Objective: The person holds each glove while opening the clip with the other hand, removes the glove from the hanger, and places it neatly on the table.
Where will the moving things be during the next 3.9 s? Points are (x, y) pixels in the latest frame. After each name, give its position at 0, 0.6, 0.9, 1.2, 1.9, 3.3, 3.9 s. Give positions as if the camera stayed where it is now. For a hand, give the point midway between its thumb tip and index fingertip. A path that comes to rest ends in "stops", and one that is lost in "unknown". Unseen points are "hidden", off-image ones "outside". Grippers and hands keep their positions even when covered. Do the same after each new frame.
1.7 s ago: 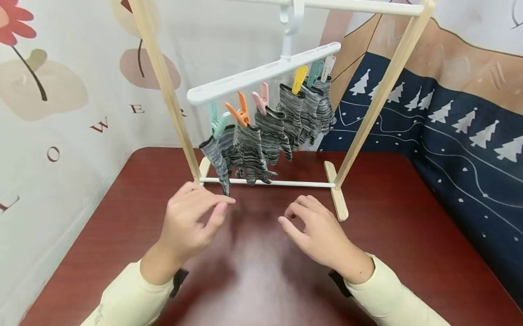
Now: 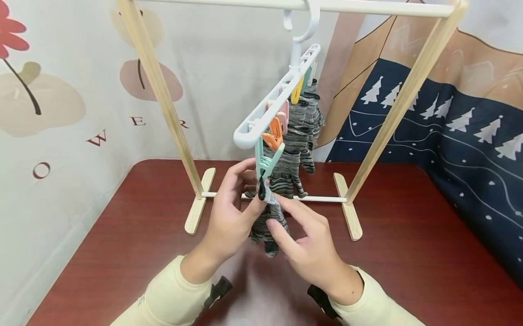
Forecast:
grey knit glove: (270, 213) (261, 212) (268, 216) (263, 219) (261, 221) (260, 227) (258, 226)
mint green clip: (266, 163) (266, 163) (266, 163) (266, 163) (266, 174) (242, 146) (243, 147)
left hand: (257, 175) (259, 182) (261, 182) (254, 178) (273, 165) (252, 157) (242, 156)
right hand: (261, 209) (256, 195) (262, 199) (254, 204) (249, 205) (246, 209) (245, 210)

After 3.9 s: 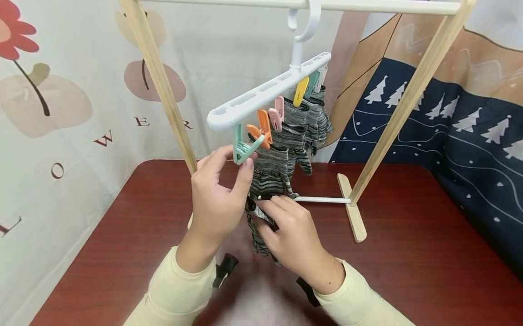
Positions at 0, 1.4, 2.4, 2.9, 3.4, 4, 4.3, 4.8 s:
grey knit glove: (258, 226) (251, 221) (273, 225) (343, 224) (371, 230) (380, 228) (381, 231) (384, 227)
mint green clip: (244, 148) (210, 127) stops
left hand: (243, 157) (188, 147) (185, 150) stops
right hand: (247, 210) (239, 213) (288, 207) (349, 195) (364, 201) (370, 205) (374, 206) (378, 201)

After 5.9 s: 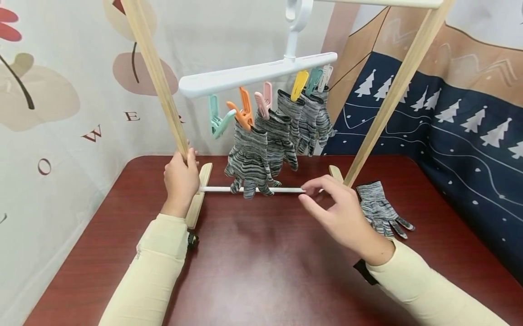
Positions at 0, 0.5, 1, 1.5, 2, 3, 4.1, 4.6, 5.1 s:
grey knit glove: (250, 161) (250, 161) (250, 163) (265, 172) (269, 179) (261, 184) (263, 185) stops
orange clip: (243, 111) (243, 111) (243, 111) (243, 111) (243, 111) (243, 111) (274, 134) stops
left hand: (181, 144) (182, 144) (182, 144) (182, 144) (184, 145) (179, 137) (254, 121) (259, 117) (261, 115)
right hand: (294, 194) (260, 169) (253, 167) (259, 176) (262, 182) (256, 192) stops

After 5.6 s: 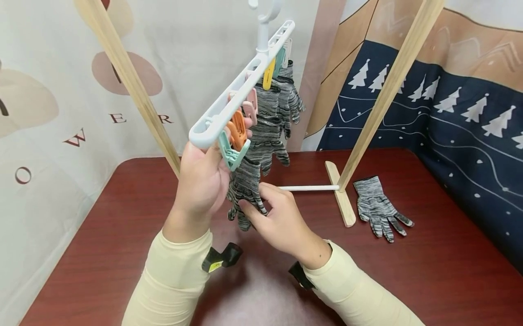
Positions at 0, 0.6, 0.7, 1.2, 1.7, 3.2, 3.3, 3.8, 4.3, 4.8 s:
grey knit glove: (247, 190) (247, 192) (251, 187) (249, 192) (243, 197) (298, 222) (298, 225) (304, 236) (313, 235) (323, 235)
orange clip: (237, 132) (238, 123) (235, 120) (186, 104) stops
left hand: (225, 111) (221, 117) (210, 117) (147, 127) (169, 146) (168, 153) stops
right hand: (233, 197) (234, 199) (236, 198) (234, 201) (234, 208) (291, 216) (297, 219) (309, 222) (317, 221) (330, 224)

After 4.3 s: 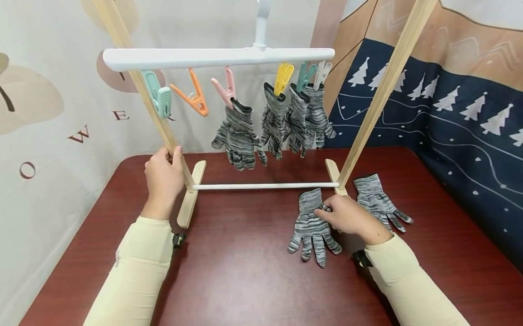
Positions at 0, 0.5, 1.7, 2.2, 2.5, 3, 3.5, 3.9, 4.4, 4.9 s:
grey knit glove: (313, 226) (324, 227) (331, 238) stops
grey knit glove: (319, 118) (319, 118) (319, 118) (319, 118) (321, 121) (317, 124) (320, 142) (325, 154) (324, 172) (323, 174)
right hand: (317, 217) (330, 220) (321, 198) (321, 140) (320, 119) (315, 114) (316, 139) (322, 154) (319, 165) (315, 172)

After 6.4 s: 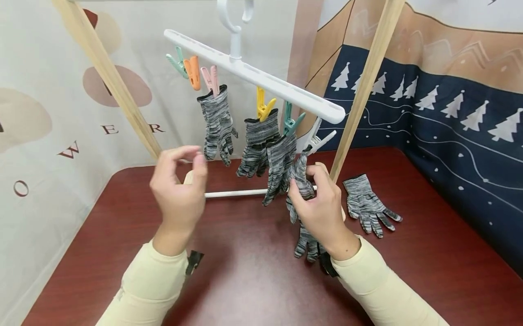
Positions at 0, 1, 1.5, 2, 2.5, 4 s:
grey knit glove: (300, 186) (297, 191) (297, 192) (294, 192) (287, 199) (280, 201)
white clip: (317, 140) (306, 137) (305, 136) (301, 133) (299, 127) (315, 135)
left hand: (191, 149) (313, 139) (310, 138) (308, 127) (312, 128) (187, 148)
right hand: (290, 178) (283, 182) (283, 181) (285, 188) (282, 193) (277, 199)

